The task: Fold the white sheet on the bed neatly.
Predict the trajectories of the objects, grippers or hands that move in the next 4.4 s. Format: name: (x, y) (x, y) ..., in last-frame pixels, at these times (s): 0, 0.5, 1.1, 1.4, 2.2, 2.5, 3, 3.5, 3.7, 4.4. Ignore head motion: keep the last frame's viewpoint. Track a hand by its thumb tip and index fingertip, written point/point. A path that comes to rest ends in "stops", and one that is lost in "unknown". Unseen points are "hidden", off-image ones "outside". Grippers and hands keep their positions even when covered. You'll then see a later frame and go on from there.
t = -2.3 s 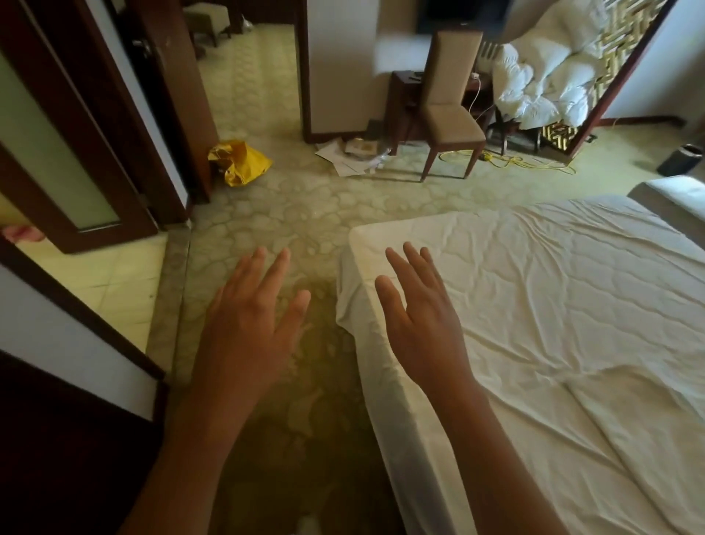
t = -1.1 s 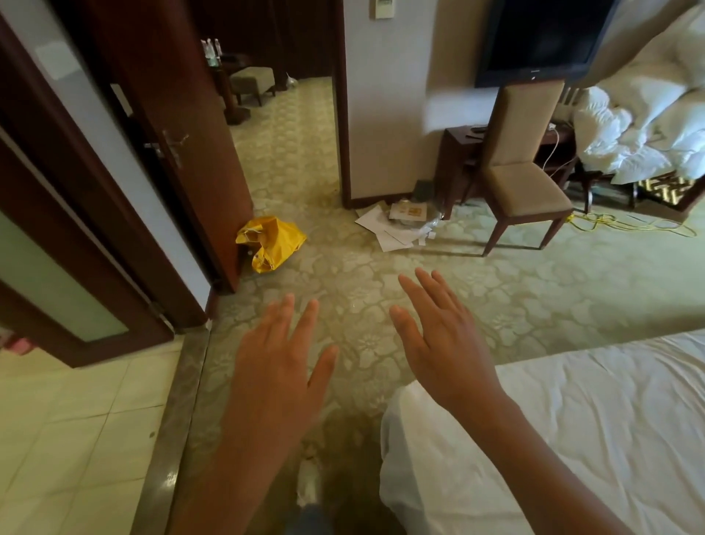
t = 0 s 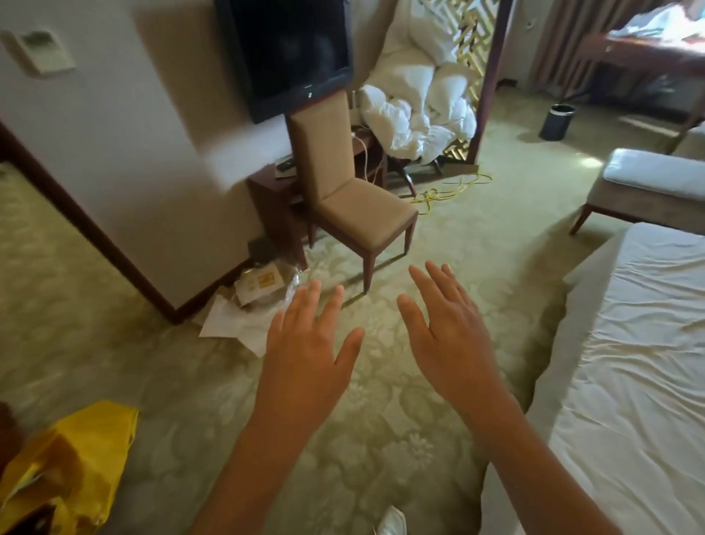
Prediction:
left hand: (360, 325)/(338, 278) (406, 178)/(396, 170) (492, 110)/(493, 107) (542, 95)/(542, 92) (610, 43)/(609, 44) (656, 33)/(661, 38) outside outside outside outside
right hand: (404, 293)/(411, 262) (448, 171)/(458, 165) (520, 101)/(537, 106) (568, 91)/(584, 96) (633, 39)/(649, 45) (678, 33)/(697, 40) outside outside outside outside

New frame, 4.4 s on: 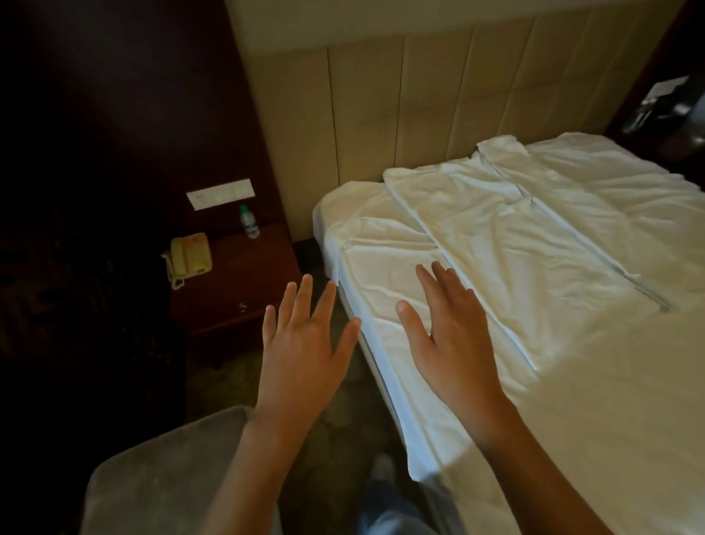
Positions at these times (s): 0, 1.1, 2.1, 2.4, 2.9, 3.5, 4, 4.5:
white folded sheet: (540, 237) (540, 237) (540, 237) (499, 238) (503, 225) (518, 218) (533, 223) (533, 221)
left hand: (360, 314)/(331, 275) (387, 100)/(395, 105) (431, 211)/(422, 210) (434, 219)/(430, 225) (448, 200)/(448, 199) (493, 181)/(491, 186) (519, 187)/(518, 194) (520, 200)/(521, 201)
right hand: (407, 303)/(418, 264) (423, 105)/(442, 109) (446, 232)/(450, 243) (454, 248)/(450, 249) (481, 233)/(482, 241) (534, 213)/(530, 214) (558, 222)/(551, 220) (540, 227)/(558, 231)

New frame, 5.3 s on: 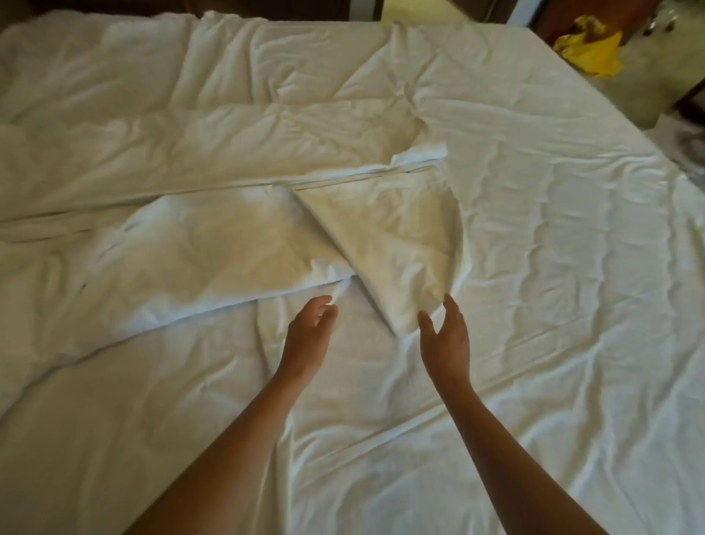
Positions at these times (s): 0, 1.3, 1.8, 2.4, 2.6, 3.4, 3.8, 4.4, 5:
white folded sheet: (237, 210) (310, 191) (305, 193) (293, 196) (287, 201) (248, 210) (248, 210) (195, 220) (195, 225)
left hand: (339, 305)/(333, 299) (415, 167)/(410, 170) (411, 175)/(419, 189) (406, 203)/(392, 187) (398, 214)/(387, 194) (324, 286)/(306, 281) (140, 386)/(126, 383) outside outside
right hand: (422, 313)/(446, 297) (490, 194)/(487, 191) (444, 202)/(459, 199) (458, 182)/(461, 183) (458, 192)/(461, 193) (374, 253)/(375, 231) (222, 343)/(231, 314) (19, 350)/(26, 367) outside/(9, 339)

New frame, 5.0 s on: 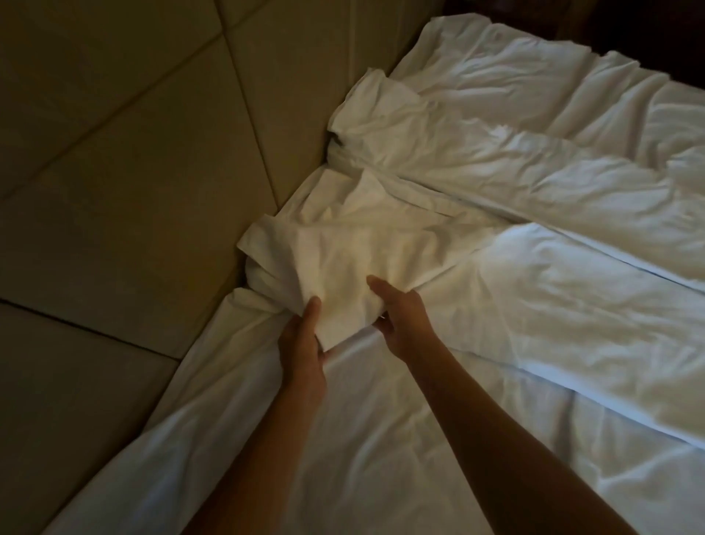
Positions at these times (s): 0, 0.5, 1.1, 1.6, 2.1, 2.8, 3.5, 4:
white folded sheet: (490, 248) (497, 256) (496, 249) (493, 247) (493, 247) (493, 247) (493, 247) (520, 244)
left hand: (323, 299)/(315, 301) (318, 294)/(306, 304) (303, 177)/(317, 173) (340, 220)/(339, 200) (358, 253)/(344, 233) (438, 270)/(437, 246) (473, 359)/(476, 346) (478, 320)/(466, 313)
right hand: (365, 282)/(371, 280) (360, 336)/(370, 318) (399, 162)/(389, 165) (358, 219)/(358, 199) (428, 244)/(430, 220) (474, 266)/(477, 246) (665, 436)/(645, 429) (671, 398)/(668, 402)

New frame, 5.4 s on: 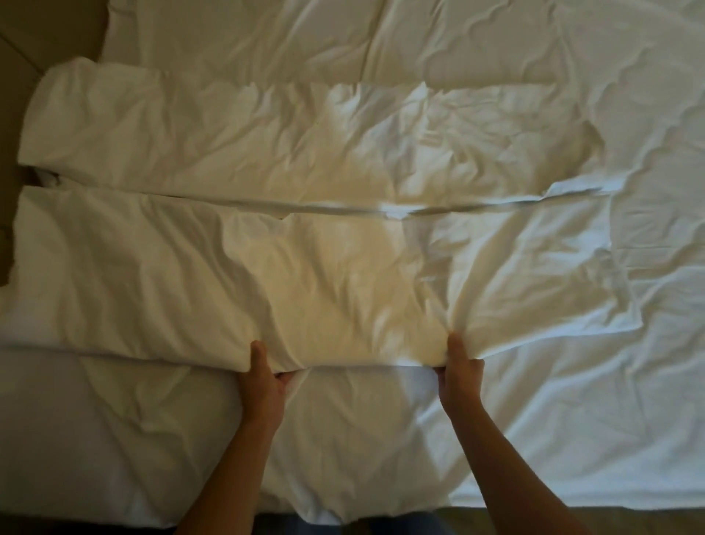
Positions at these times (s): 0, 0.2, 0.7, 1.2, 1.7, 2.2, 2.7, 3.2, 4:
white folded sheet: (325, 221) (328, 239) (329, 238) (340, 236) (334, 236) (332, 207) (351, 205) (346, 213) (360, 189)
left hand: (261, 342)/(248, 335) (261, 377)/(264, 372) (387, 369)/(369, 360) (339, 369)/(337, 359) (296, 329)/(276, 316) (286, 172)/(295, 180) (293, 84)/(306, 121) (315, 112)/(320, 135) (532, 144)/(521, 131)
right hand: (450, 334)/(453, 333) (455, 364)/(459, 357) (486, 367)/(481, 364) (452, 376)/(451, 375) (422, 325)/(423, 315) (424, 176)/(433, 168) (415, 98)/(408, 105) (392, 116)/(387, 127) (577, 176)/(590, 171)

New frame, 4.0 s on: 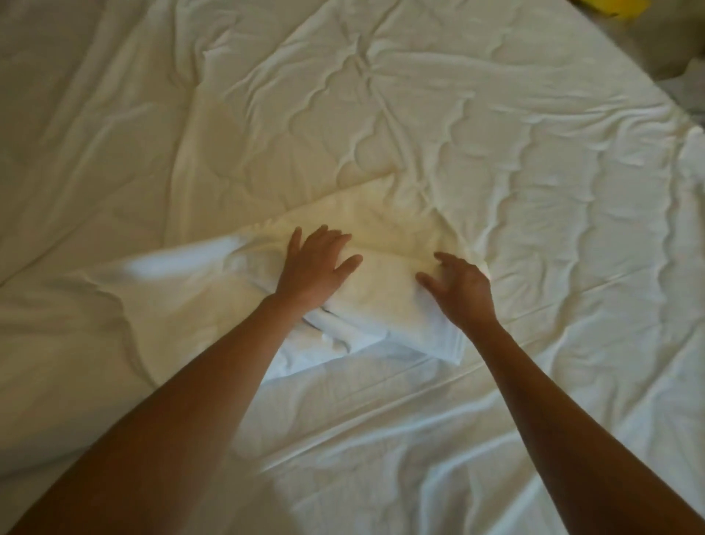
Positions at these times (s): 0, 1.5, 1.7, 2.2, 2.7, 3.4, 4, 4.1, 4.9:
white folded sheet: (220, 314) (270, 312) (281, 314) (305, 338) (238, 323) (238, 323) (238, 323) (238, 323) (180, 335)
left hand: (357, 255)/(348, 234) (343, 201)/(325, 210) (344, 196)/(324, 203) (396, 211)/(381, 211) (351, 286)/(334, 264) (144, 344)/(146, 324) outside outside outside
right hand: (418, 275)/(434, 259) (413, 194)/(424, 202) (409, 207)/(433, 212) (474, 243)/(482, 260) (423, 283)/(428, 263) (222, 337)/(240, 297) outside outside outside

